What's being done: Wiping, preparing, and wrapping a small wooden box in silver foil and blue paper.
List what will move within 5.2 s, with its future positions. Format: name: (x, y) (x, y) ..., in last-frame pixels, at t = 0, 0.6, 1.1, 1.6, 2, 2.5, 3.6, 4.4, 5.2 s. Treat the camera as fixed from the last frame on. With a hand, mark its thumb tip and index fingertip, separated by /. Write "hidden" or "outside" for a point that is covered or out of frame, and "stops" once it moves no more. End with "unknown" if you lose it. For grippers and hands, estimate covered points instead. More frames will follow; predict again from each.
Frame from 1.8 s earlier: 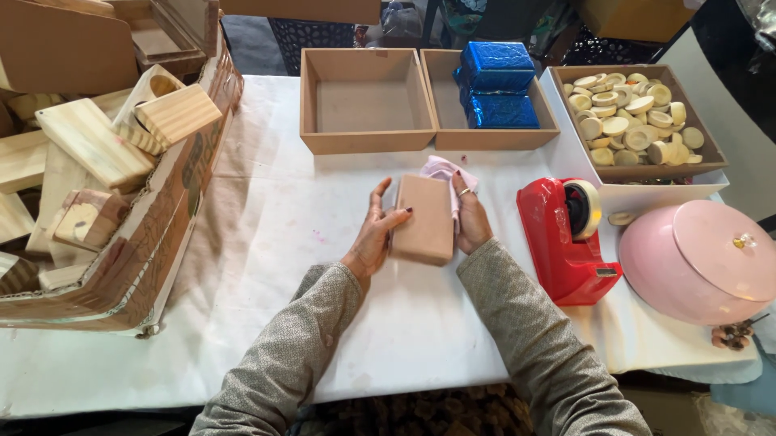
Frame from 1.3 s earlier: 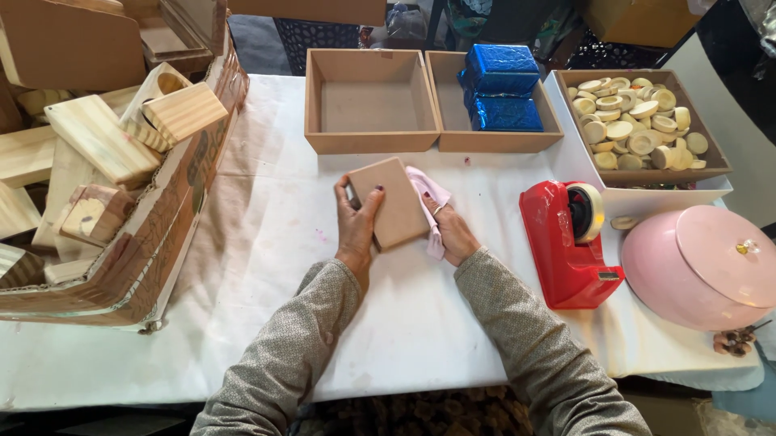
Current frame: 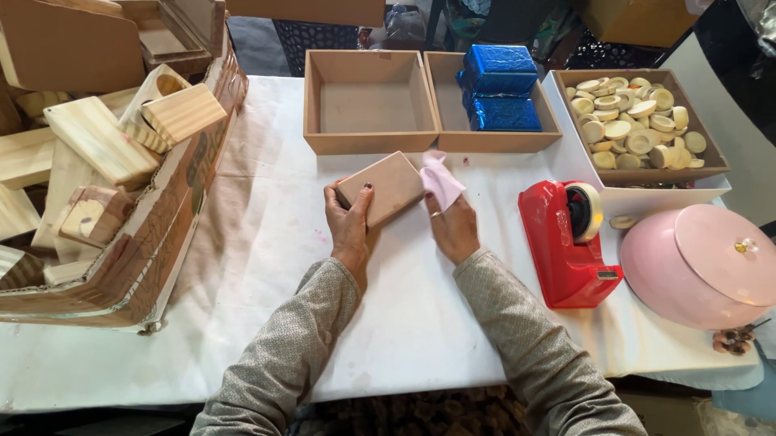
small hinged wooden box: (381, 190) (411, 213) (386, 191) (407, 205) (421, 204) (378, 199) (410, 213) (426, 228) (421, 214)
pink cloth: (440, 182) (446, 182) (443, 195) (454, 185) (463, 182) (427, 201) (441, 182) (446, 183) (457, 176)
left hand: (370, 189)/(354, 182) (409, 207)/(393, 193) (370, 190)/(361, 184) (394, 197)/(386, 185) (395, 205)/(381, 191) (380, 192)/(345, 172) (411, 214)/(391, 190) (415, 223)/(397, 191) (396, 203)/(371, 185)
right hand: (425, 194)/(429, 178) (442, 179)/(441, 164) (443, 184)/(428, 177) (457, 180)/(439, 172) (463, 174)/(445, 167) (421, 193)/(410, 180) (443, 183)/(438, 170) (455, 180)/(434, 184) (448, 179)/(440, 170)

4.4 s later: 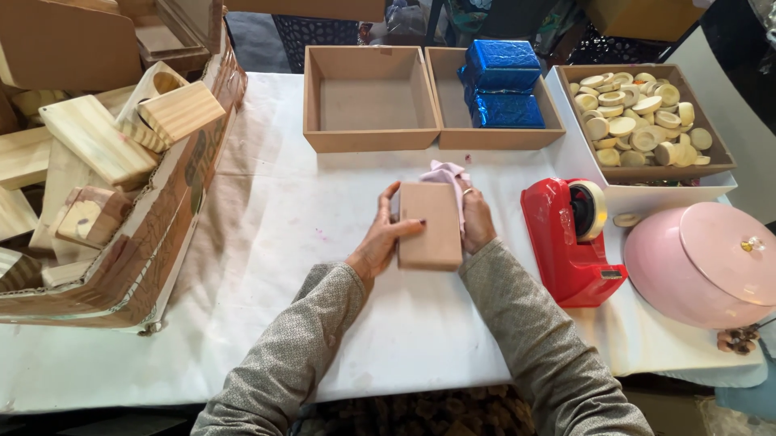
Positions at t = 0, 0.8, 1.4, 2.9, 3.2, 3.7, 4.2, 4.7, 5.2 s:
small hinged wooden box: (429, 225) (424, 212) (412, 216) (417, 208) (409, 214) (419, 211) (415, 195) (381, 195) (424, 207)
pink cloth: (450, 180) (461, 173) (432, 168) (456, 175) (429, 186) (456, 173) (452, 198) (429, 211) (464, 173)
left hand: (418, 221)/(400, 188) (399, 200)/(374, 182) (408, 205)/(399, 195) (393, 195)/(368, 181) (407, 208)/(397, 192) (409, 205)/(398, 193) (390, 197)/(376, 187) (384, 190)/(346, 168) (404, 209)/(377, 180)
right hand: (459, 177)/(438, 181) (452, 176)/(444, 167) (431, 190)/(428, 184) (449, 179)/(441, 171) (420, 202)/(419, 183) (453, 178)/(450, 172) (463, 174)/(443, 169) (428, 191)/(411, 197) (461, 175)/(451, 168)

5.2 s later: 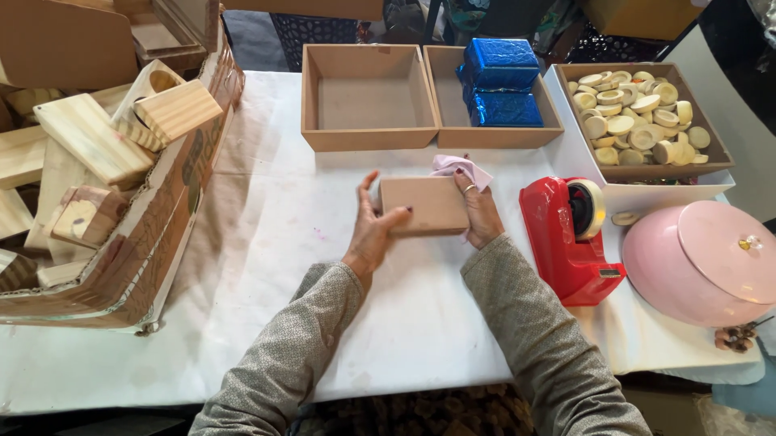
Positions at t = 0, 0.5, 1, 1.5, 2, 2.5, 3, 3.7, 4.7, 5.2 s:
small hinged wooden box: (423, 206) (411, 205) (413, 195) (424, 212) (386, 197) (425, 204) (425, 208) (425, 219) (427, 208) (407, 194)
pink cloth: (463, 172) (401, 194) (457, 202) (448, 173) (435, 199) (415, 197) (463, 174) (451, 176) (382, 218) (459, 194)
left hand: (403, 208)/(376, 178) (404, 201)/(391, 182) (408, 207)/(386, 177) (410, 209)/(386, 179) (370, 183)/(348, 176) (413, 211)/(399, 181) (412, 211)/(399, 187) (418, 217)/(389, 176) (396, 196)/(389, 182) (402, 199)/(381, 178)
right hand: (461, 174)/(450, 167) (403, 216)/(395, 194) (466, 171)/(443, 172) (456, 175)/(436, 173) (425, 193)/(417, 180) (411, 215)/(405, 196) (462, 172)/(450, 178) (458, 175)/(438, 172) (397, 231)/(392, 198) (458, 177)/(446, 180)

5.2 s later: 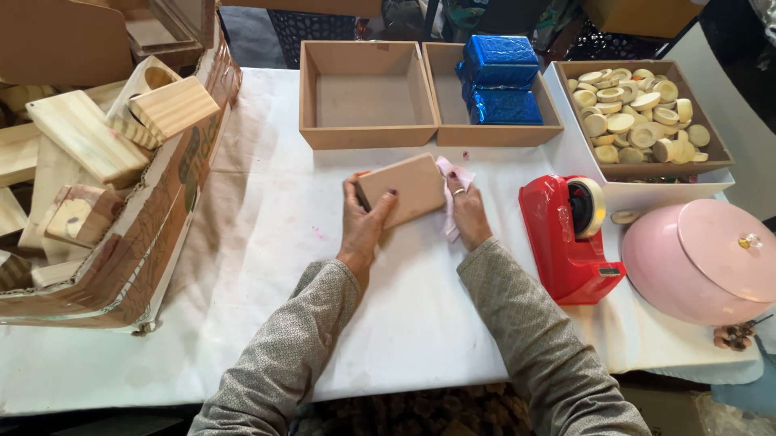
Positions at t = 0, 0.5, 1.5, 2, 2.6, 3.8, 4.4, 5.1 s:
small hinged wooden box: (401, 191) (421, 211) (413, 208) (422, 203) (393, 189) (409, 197) (395, 192) (394, 187)
pink cloth: (453, 190) (452, 174) (451, 177) (387, 206) (446, 197) (451, 183) (441, 196) (446, 172)
left hand: (396, 197)/(374, 175) (407, 212)/(381, 174) (398, 206)/(384, 177) (401, 207)/(381, 185) (389, 192)/(366, 175) (386, 194)/(363, 174) (366, 184)/(330, 161) (389, 197)/(358, 176)
right hand: (453, 173)/(441, 177) (455, 173)/(441, 172) (457, 170)/(439, 171) (396, 219)/(395, 184) (448, 176)/(434, 183) (441, 183)/(434, 176) (457, 177)/(437, 170) (438, 184)/(442, 164)

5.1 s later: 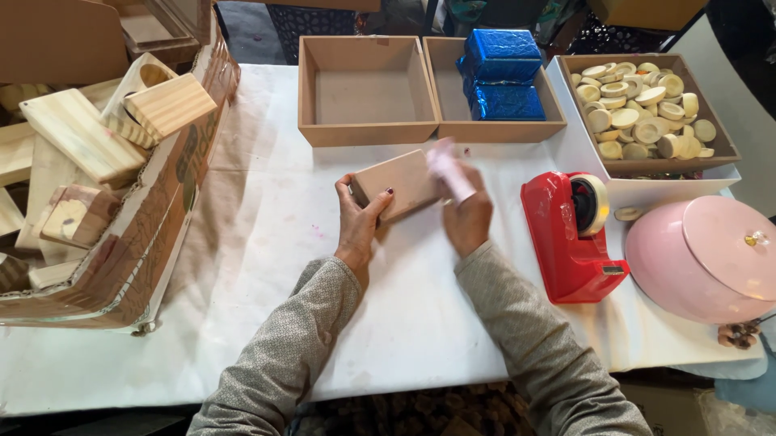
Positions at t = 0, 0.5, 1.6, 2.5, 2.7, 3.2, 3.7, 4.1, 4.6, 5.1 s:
small hinged wooden box: (396, 185) (414, 200) (398, 192) (403, 175) (393, 183) (396, 190) (396, 188) (413, 187) (416, 207) (407, 197)
pink cloth: (449, 170) (455, 171) (498, 181) stops
left hand: (391, 194)/(360, 174) (412, 210)/(389, 178) (398, 206)/(366, 163) (394, 184)/(354, 154) (379, 180)/(348, 162) (393, 198)/(367, 157) (394, 200)/(359, 159) (391, 211)/(381, 160) (388, 185)/(390, 186) (378, 178)/(354, 152)
right hand: (441, 182)/(444, 162) (449, 163)/(442, 157) (426, 190)/(434, 168) (429, 201)/(416, 170) (423, 214)/(407, 173) (451, 191)/(424, 175) (429, 200)/(421, 171) (471, 168)/(454, 154) (456, 172)/(441, 167) (454, 174)/(452, 167)

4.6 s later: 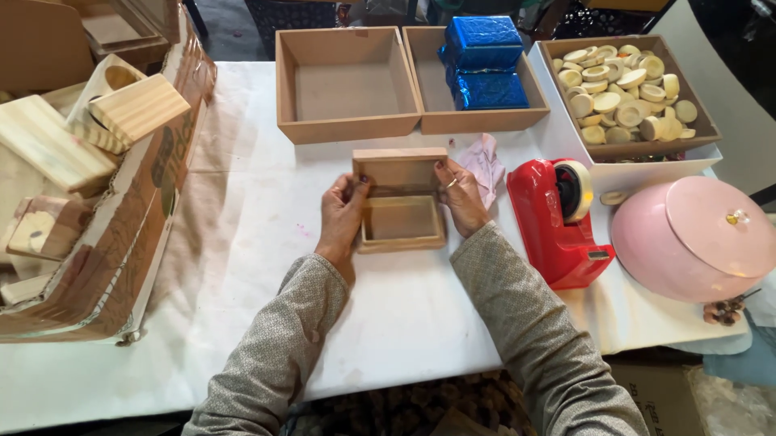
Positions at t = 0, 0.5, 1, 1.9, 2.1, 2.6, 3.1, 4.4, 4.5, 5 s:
round pink lid with knob: (721, 225) (721, 225) (721, 225) (721, 225) (721, 225) (721, 225) (764, 217) outside outside (612, 310)
left hand: (371, 182)/(374, 182) (360, 176)/(335, 149) (342, 169)/(333, 153) (338, 169)/(338, 158) (340, 170)/(340, 159) (337, 169)/(337, 160) (335, 166)/(338, 157) (339, 163)/(347, 158) stops
right hand: (439, 166)/(425, 161) (437, 168)/(435, 161) (572, 106)/(569, 104) (630, 99)/(622, 84) (617, 110)/(628, 79) (753, 189)/(765, 195) (743, 212)/(759, 213) outside outside (578, 290)/(582, 273)

